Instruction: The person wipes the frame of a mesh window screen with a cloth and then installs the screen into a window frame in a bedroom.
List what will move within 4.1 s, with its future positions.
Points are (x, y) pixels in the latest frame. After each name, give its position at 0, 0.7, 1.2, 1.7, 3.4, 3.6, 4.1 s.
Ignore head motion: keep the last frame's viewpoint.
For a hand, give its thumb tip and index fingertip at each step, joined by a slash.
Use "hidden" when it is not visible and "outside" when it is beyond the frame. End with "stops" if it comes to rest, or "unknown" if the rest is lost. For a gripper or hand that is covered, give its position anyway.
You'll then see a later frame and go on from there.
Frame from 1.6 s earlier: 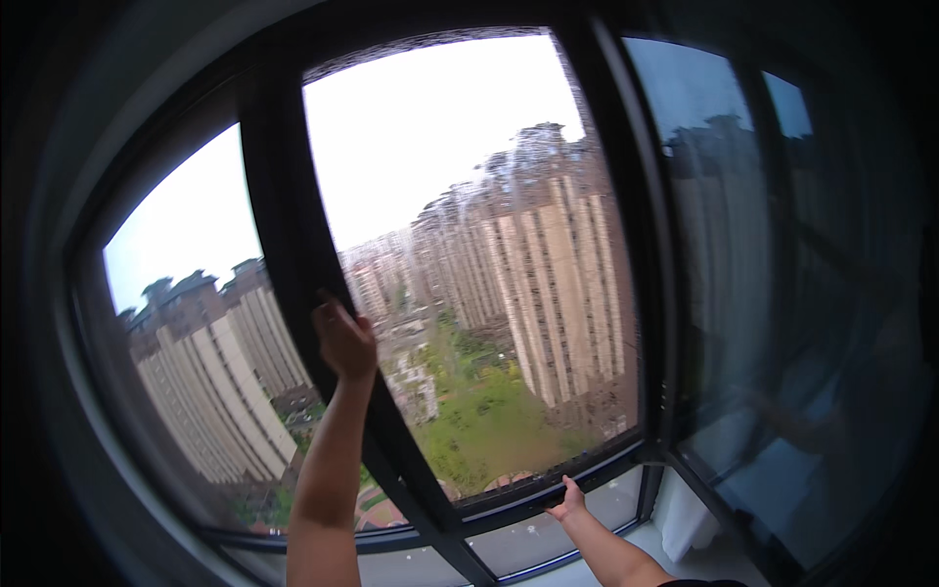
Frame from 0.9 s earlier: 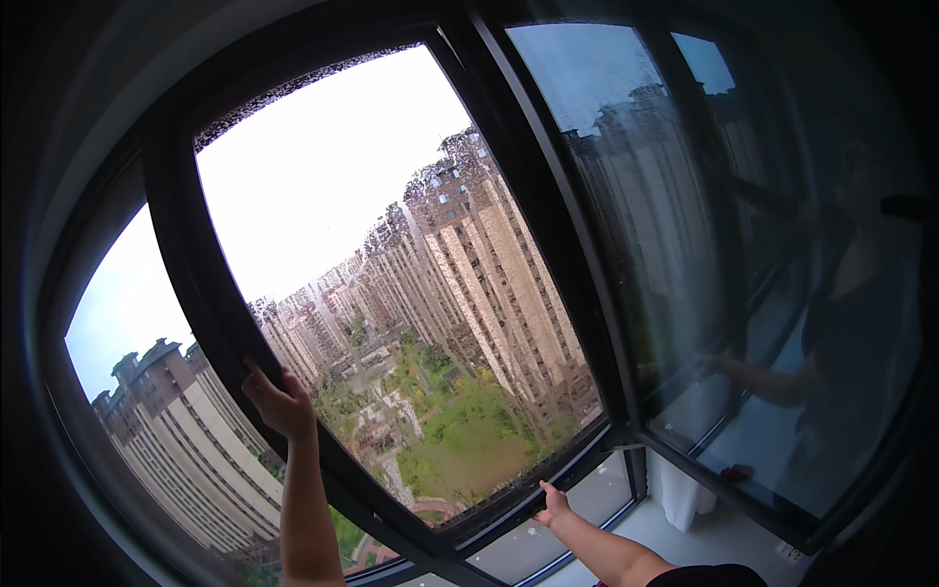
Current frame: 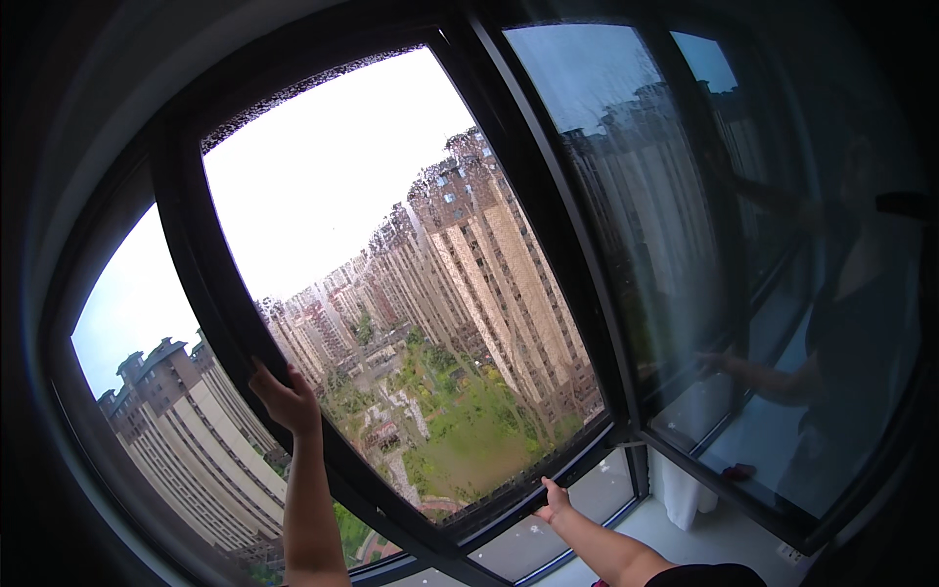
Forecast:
left hand: (287, 369)/(254, 357) (287, 359)/(254, 349) (290, 357)/(258, 345) (292, 362)/(259, 349) (301, 358)/(266, 342) (288, 361)/(253, 345) (292, 362)/(255, 342)

